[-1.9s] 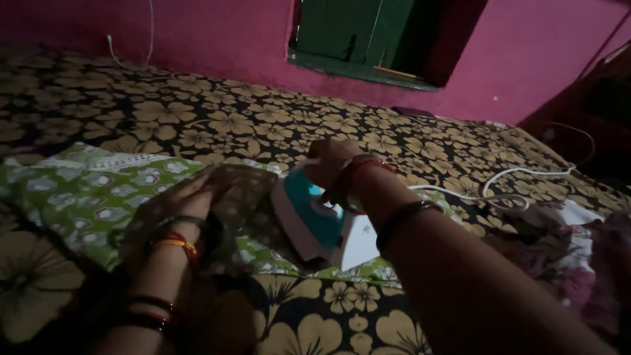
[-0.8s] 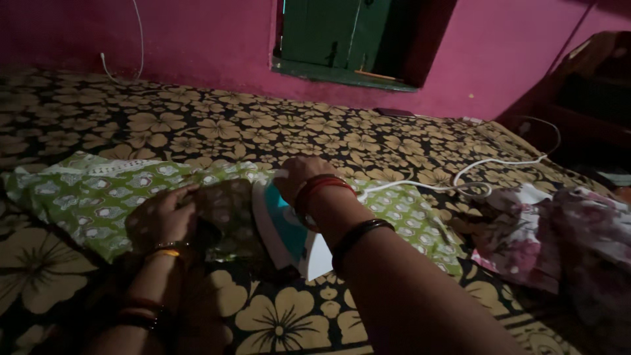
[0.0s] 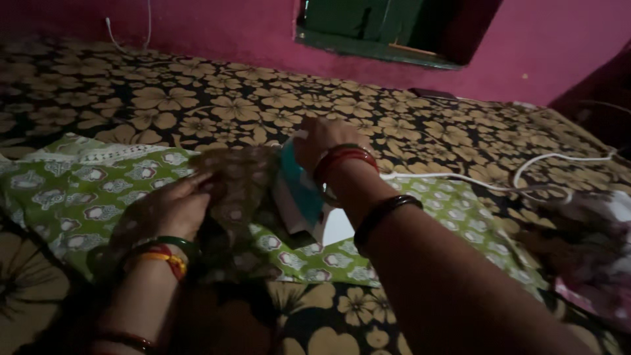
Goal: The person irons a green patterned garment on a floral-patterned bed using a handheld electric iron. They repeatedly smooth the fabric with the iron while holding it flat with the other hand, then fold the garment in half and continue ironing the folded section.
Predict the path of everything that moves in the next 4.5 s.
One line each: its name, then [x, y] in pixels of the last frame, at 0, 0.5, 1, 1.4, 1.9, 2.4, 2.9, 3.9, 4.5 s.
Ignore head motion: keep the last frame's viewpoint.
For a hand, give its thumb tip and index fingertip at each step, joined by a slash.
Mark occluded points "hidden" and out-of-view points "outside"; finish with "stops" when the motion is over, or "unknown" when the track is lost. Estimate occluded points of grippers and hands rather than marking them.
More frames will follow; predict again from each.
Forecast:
teal and white electric iron: [310, 195] [310, 209] [304, 247] [284, 222] [284, 188] [288, 227] [288, 250] [264, 195] [273, 221]
green patterned garment: [246, 212] [236, 206] [237, 207] [236, 208] [236, 218] [226, 209] [230, 207] [222, 210] [229, 198]
left hand: [207, 195]/[209, 178] [194, 174]/[196, 159] [180, 190]/[180, 169] [190, 173]/[176, 157] [189, 191]/[174, 158] [181, 173]/[161, 152] [178, 194]/[164, 166] [184, 189]/[173, 173] [190, 174]/[160, 175]
right hand: [297, 137]/[306, 129] [288, 160]/[298, 144] [284, 207]/[289, 180] [282, 161]/[284, 149] [274, 145]/[273, 128] [284, 197]/[266, 159] [260, 201]/[272, 172] [230, 143]/[249, 132] [268, 179]/[269, 157]

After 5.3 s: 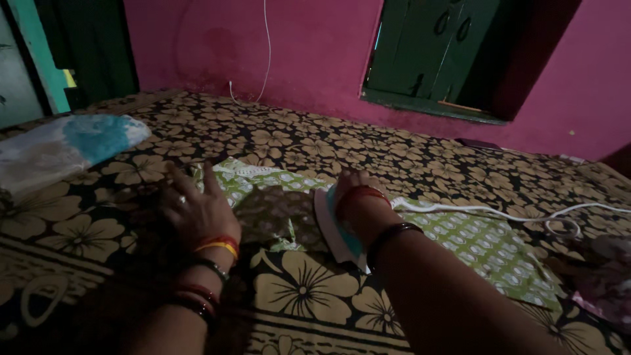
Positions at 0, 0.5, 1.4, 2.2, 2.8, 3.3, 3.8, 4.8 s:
teal and white electric iron: [338, 225] [340, 226] [341, 223] [329, 199] [325, 211] [334, 231] [315, 207] [324, 219]
green patterned garment: [296, 215] [301, 217] [289, 216] [285, 224] [258, 214] stops
left hand: [217, 200]/[203, 158] [286, 215]/[281, 202] [245, 214]/[243, 214] [243, 206]/[241, 183] [256, 202]/[246, 183] [242, 213]/[238, 191] [228, 206]/[223, 203] [228, 202]/[226, 181]
right hand: [336, 192]/[347, 176] [349, 189]/[352, 182] [345, 184]/[349, 181] [319, 170]/[330, 155] [330, 195]/[325, 167] [330, 203]/[326, 182] [305, 167]/[325, 166] [317, 180]/[334, 174]

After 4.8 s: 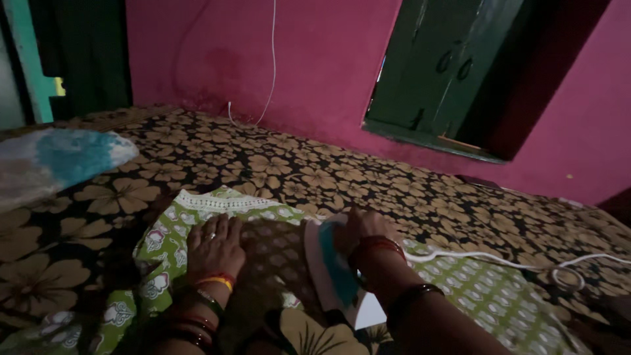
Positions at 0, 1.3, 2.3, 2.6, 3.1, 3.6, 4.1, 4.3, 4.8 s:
teal and white electric iron: [340, 270] [320, 235] [311, 248] [299, 233] [301, 258] [300, 275] [279, 251] [276, 242] [271, 262]
left hand: [234, 240]/[234, 217] [245, 239]/[236, 230] [229, 235]/[224, 217] [245, 239]/[230, 220] [225, 231]/[223, 222] [221, 235]/[213, 230] [209, 235]/[207, 224] [223, 239]/[218, 226] [206, 225]/[204, 208]
right hand: [335, 226]/[352, 219] [310, 198]/[327, 193] [301, 211]/[318, 202] [286, 198]/[308, 196] [289, 227]/[304, 209] [281, 241]/[303, 237] [265, 213]/[293, 210] [260, 203]/[288, 198] [253, 229]/[272, 225]

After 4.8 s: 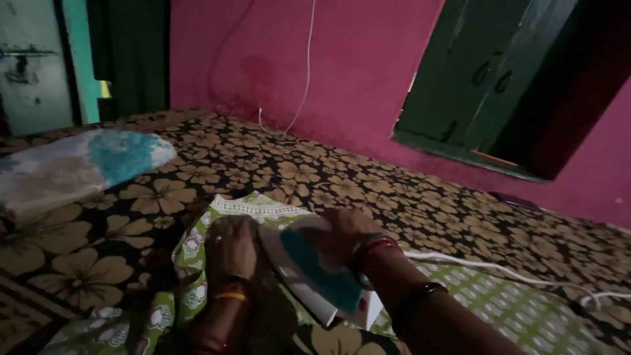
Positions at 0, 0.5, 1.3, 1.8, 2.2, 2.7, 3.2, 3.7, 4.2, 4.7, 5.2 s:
teal and white electric iron: [320, 270] [311, 258] [293, 266] [278, 242] [275, 252] [275, 241] [302, 280] [289, 259] [289, 253] [317, 282] [318, 258]
green patterned garment: [274, 284] [274, 284] [274, 284] [274, 284] [254, 292] [253, 293] [265, 308] [260, 297] [259, 296] [355, 281] [355, 281]
left hand: [249, 226]/[248, 209] [239, 234]/[234, 207] [211, 233]/[199, 202] [206, 230]/[194, 209] [198, 230]/[185, 206] [189, 230]/[184, 208] [201, 229]/[200, 214] [206, 237]/[204, 214] [210, 230]/[208, 209] [233, 234]/[233, 230] [251, 247]/[249, 243]
right hand: [305, 235]/[320, 231] [293, 226]/[307, 217] [276, 236]/[292, 225] [259, 213]/[279, 202] [258, 224]/[275, 213] [257, 210]/[272, 204] [286, 247]/[302, 240] [270, 226]/[290, 212] [269, 221]/[292, 214] [304, 245]/[330, 240] [310, 217]/[325, 211]

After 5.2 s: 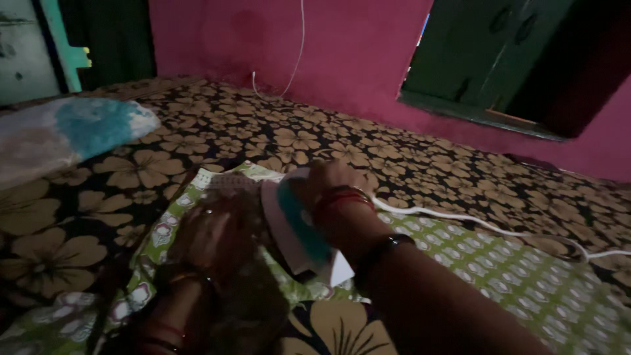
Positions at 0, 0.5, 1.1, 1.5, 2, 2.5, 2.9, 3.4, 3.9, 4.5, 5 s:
teal and white electric iron: [304, 229] [323, 259] [335, 259] [349, 221] [356, 231] [380, 270] [368, 248] [362, 216] [395, 264] [390, 254] [388, 227]
left hand: [238, 220]/[236, 217] [250, 227]/[248, 210] [278, 241]/[260, 207] [304, 224]/[276, 191] [295, 225]/[289, 199] [303, 237]/[300, 216] [315, 232]/[305, 200] [315, 228]/[306, 206] [316, 221]/[309, 203] [333, 231]/[321, 198] [329, 227]/[317, 199]
right hand: [292, 184]/[311, 178] [324, 224]/[328, 220] [338, 197]/[359, 194] [352, 175]/[365, 182] [357, 184]/[365, 184] [376, 215]/[386, 214] [369, 197]/[382, 199] [357, 169]/[367, 169] [386, 212]/[401, 210] [395, 200]/[405, 205] [385, 180]/[401, 182]

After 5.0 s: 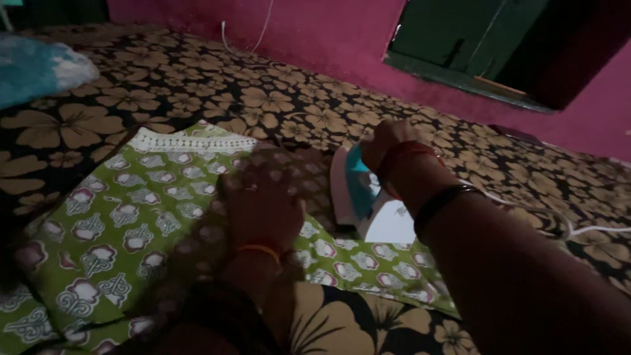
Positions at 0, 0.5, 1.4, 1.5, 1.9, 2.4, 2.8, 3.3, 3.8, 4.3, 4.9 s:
teal and white electric iron: [366, 195] [390, 242] [386, 193] [388, 193] [403, 240] [403, 244] [399, 225] [409, 219] [433, 270] [433, 261] [429, 216]
left hand: [297, 194]/[284, 162] [296, 205]/[286, 173] [337, 202]/[330, 164] [335, 206]/[325, 178] [335, 206]/[315, 176] [332, 207]/[319, 174] [330, 198]/[315, 170] [329, 188]/[309, 159] [327, 213]/[311, 186] [356, 213]/[326, 184] [367, 210]/[339, 175]
right hand: [364, 141]/[382, 144] [393, 181]/[405, 186] [385, 141]/[398, 142] [388, 138]/[401, 141] [401, 185]/[412, 179] [401, 180]/[412, 181] [404, 164]/[413, 167] [406, 176]/[415, 163] [441, 227]/[447, 208] [456, 215]/[456, 204] [447, 170]/[452, 164]

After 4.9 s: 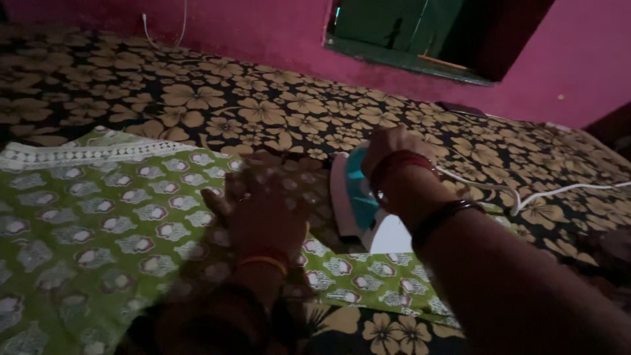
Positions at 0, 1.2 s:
teal and white electric iron: [365, 202] [383, 246]
right hand: [376, 154]/[382, 148] [376, 181]/[391, 182]

